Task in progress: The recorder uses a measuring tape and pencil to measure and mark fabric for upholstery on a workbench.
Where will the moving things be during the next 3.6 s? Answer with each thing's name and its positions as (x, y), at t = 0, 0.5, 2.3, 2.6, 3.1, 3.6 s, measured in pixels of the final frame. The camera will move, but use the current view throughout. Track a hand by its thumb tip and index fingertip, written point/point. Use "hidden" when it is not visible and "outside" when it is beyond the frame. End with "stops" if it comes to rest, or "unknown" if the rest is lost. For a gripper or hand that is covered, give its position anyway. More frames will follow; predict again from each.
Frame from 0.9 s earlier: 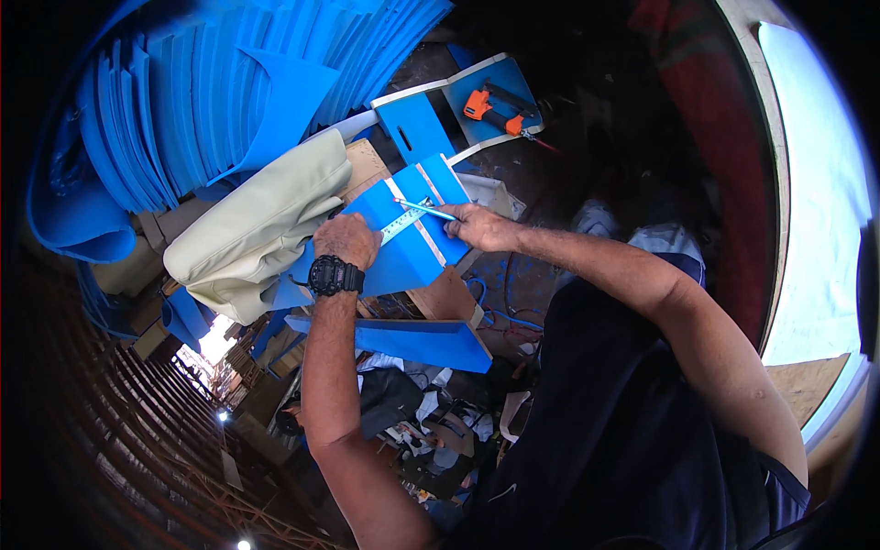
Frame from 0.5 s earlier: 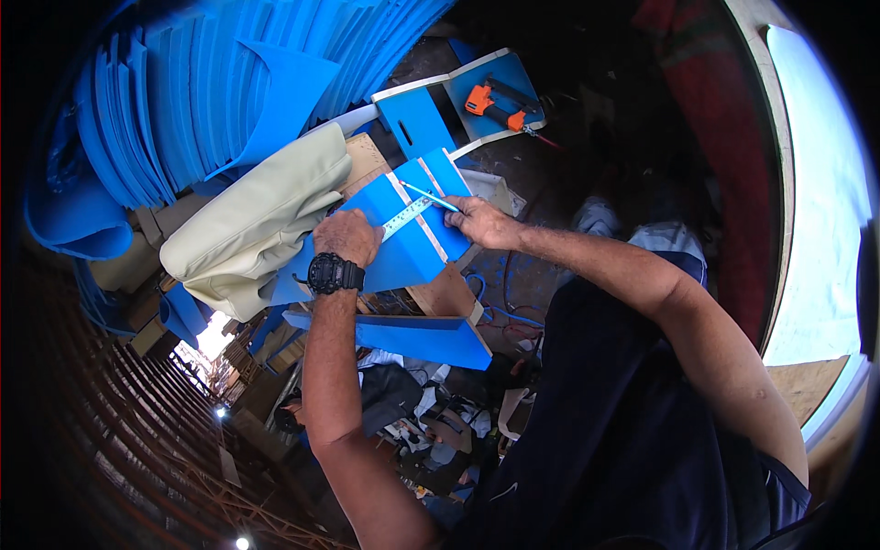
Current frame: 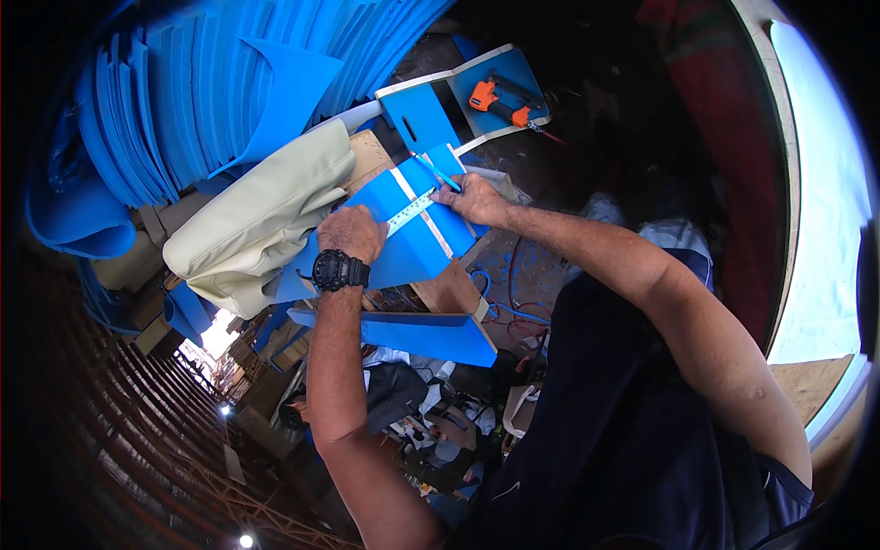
yellow measuring tape: (397, 221) (398, 222) (427, 209) (595, 171) (745, 304) (751, 337)
blue pencil: (439, 173) (437, 170) (540, 157) (723, 210) (748, 407) (780, 412)
left hand: (383, 227)/(359, 225) (388, 227)/(361, 229) (423, 215)/(403, 224) (611, 172)/(582, 175) (753, 308)/(734, 285) (754, 342)/(734, 326)
right hand: (435, 197)/(448, 201) (435, 195)/(446, 200) (533, 175)/(534, 180) (720, 242)/(713, 232) (757, 400)/(748, 375) (787, 394)/(788, 381)

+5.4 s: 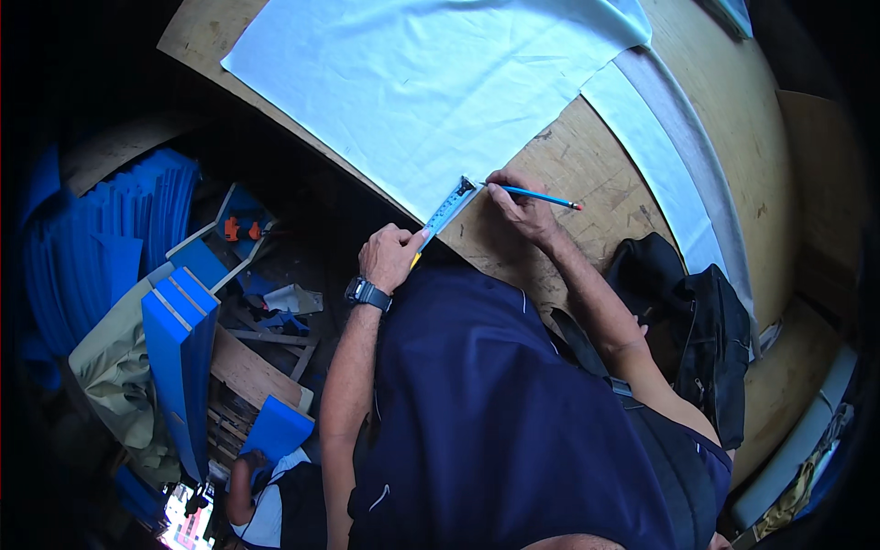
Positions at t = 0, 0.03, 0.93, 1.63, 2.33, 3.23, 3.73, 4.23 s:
yellow measuring tape: (430, 231) (430, 231) (430, 233) (434, 228) (396, 204) (359, 168) stops
blue pencil: (532, 194) (533, 194) (533, 193) (524, 197) (539, 187) (450, 116) (438, 117) (435, 114)
left hand: (426, 234)/(408, 246) (426, 234)/(409, 246) (425, 233)/(411, 244) (423, 232)/(410, 245) (390, 205)/(380, 217) (353, 169)/(341, 181) stops
right hand: (494, 187)/(492, 183) (494, 187)/(492, 183) (494, 187)/(492, 182) (491, 191)/(491, 188) (498, 176)/(496, 176) (411, 114)/(412, 113) (407, 115)/(408, 111) (403, 110)/(407, 109)

